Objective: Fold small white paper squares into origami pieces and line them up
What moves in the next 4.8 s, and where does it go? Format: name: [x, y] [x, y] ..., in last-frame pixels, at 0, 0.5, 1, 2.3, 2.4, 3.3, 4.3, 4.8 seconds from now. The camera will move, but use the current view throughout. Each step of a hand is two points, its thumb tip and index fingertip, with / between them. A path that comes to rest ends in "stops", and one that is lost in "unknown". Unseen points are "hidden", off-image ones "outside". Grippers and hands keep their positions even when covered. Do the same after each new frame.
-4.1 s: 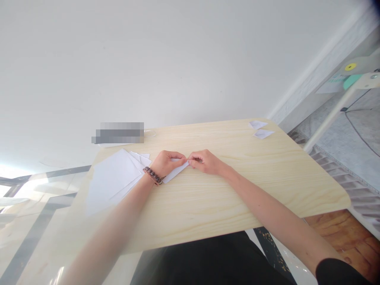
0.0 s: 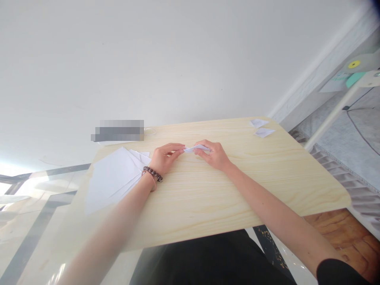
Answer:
left hand: [183, 152]/[186, 150] [186, 154]/[184, 152] [184, 153]/[184, 153] [186, 153]/[184, 148] [187, 154]/[186, 152] [189, 157]/[188, 157] [185, 154]/[183, 152] [184, 154]/[183, 154]

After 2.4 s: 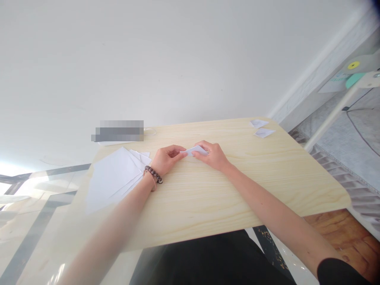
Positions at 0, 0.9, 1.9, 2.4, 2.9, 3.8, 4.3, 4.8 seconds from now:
left hand: [187, 155]/[186, 152] [189, 158]/[188, 157] [185, 154]/[183, 153] [184, 154]/[183, 154] [182, 153]/[184, 156] [186, 157]/[185, 159] [185, 155]/[185, 159] [182, 151]/[180, 156]
right hand: [194, 154]/[194, 151] [193, 157]/[192, 154] [194, 153]/[195, 150] [195, 152]/[196, 150] [194, 155]/[195, 153] [194, 155]/[194, 152] [194, 152]/[192, 146] [202, 140]/[195, 147]

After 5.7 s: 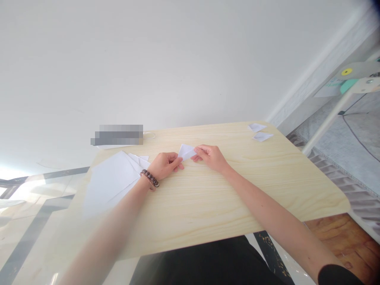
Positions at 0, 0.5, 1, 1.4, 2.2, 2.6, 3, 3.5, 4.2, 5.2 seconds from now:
folded white origami paper: [186, 152] [185, 155] [183, 158] [184, 156] [185, 154] [182, 158] [182, 158] [185, 155] stops
left hand: [184, 159]/[182, 168] [186, 160]/[183, 169] [187, 161]/[183, 171] [186, 160]/[185, 167] [184, 162]/[181, 170] [186, 162]/[183, 171] [186, 161]/[184, 166] [187, 162]/[183, 146] stops
right hand: [196, 150]/[192, 154] [195, 153]/[191, 158] [193, 156]/[191, 160] [194, 154]/[191, 159] [195, 152]/[193, 158] [192, 157]/[190, 162] [192, 156]/[190, 161] [193, 156]/[191, 150] [192, 161]/[189, 159] [193, 161]/[189, 161]

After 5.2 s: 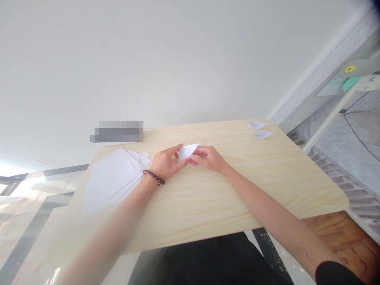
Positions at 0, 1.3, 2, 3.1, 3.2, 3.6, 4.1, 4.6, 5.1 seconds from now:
folded white origami paper: [186, 152] [188, 150] [188, 151] [188, 161] [186, 161] [187, 162] [184, 162] stops
left hand: [188, 159]/[184, 146] [188, 157]/[184, 146] [188, 157]/[184, 147] [185, 150]/[185, 164] [185, 150]/[182, 165] [185, 150]/[186, 159] [183, 153]/[181, 162] [181, 151]/[183, 156] [182, 150]/[184, 156]

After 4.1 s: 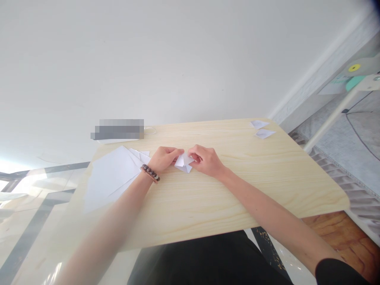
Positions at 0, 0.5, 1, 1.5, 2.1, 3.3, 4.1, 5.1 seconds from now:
left hand: [184, 151]/[182, 161] [182, 149]/[184, 154] [183, 149]/[184, 155] [183, 150]/[184, 152] [184, 152]/[186, 153] [185, 152]/[189, 161] [188, 162]/[186, 165] [184, 151]/[186, 153]
right hand: [192, 160]/[190, 157] [195, 156]/[190, 152] [192, 155]/[196, 161] [192, 155]/[196, 162] [195, 150]/[198, 157] [194, 151]/[197, 158] [193, 154]/[194, 158] [192, 155]/[195, 161]

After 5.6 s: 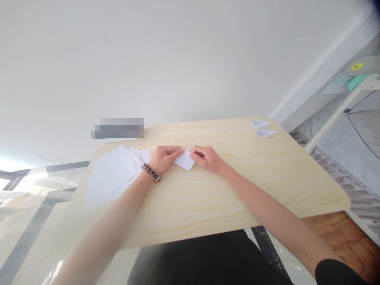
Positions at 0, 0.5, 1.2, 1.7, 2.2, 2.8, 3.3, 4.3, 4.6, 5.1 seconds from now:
folded white origami paper: [185, 161] [185, 162] [187, 157] [188, 156] [186, 153] stops
left hand: [184, 152]/[186, 152] [185, 153]/[185, 154] [186, 158]/[186, 151] [185, 159]/[185, 153] [186, 159]/[183, 155] [186, 156]/[181, 157] [186, 157]/[187, 146] stops
right hand: [192, 156]/[194, 161] [191, 157]/[194, 162] [193, 152]/[197, 155] [196, 154]/[193, 153] [193, 155]/[191, 152] [195, 153]/[193, 153] stops

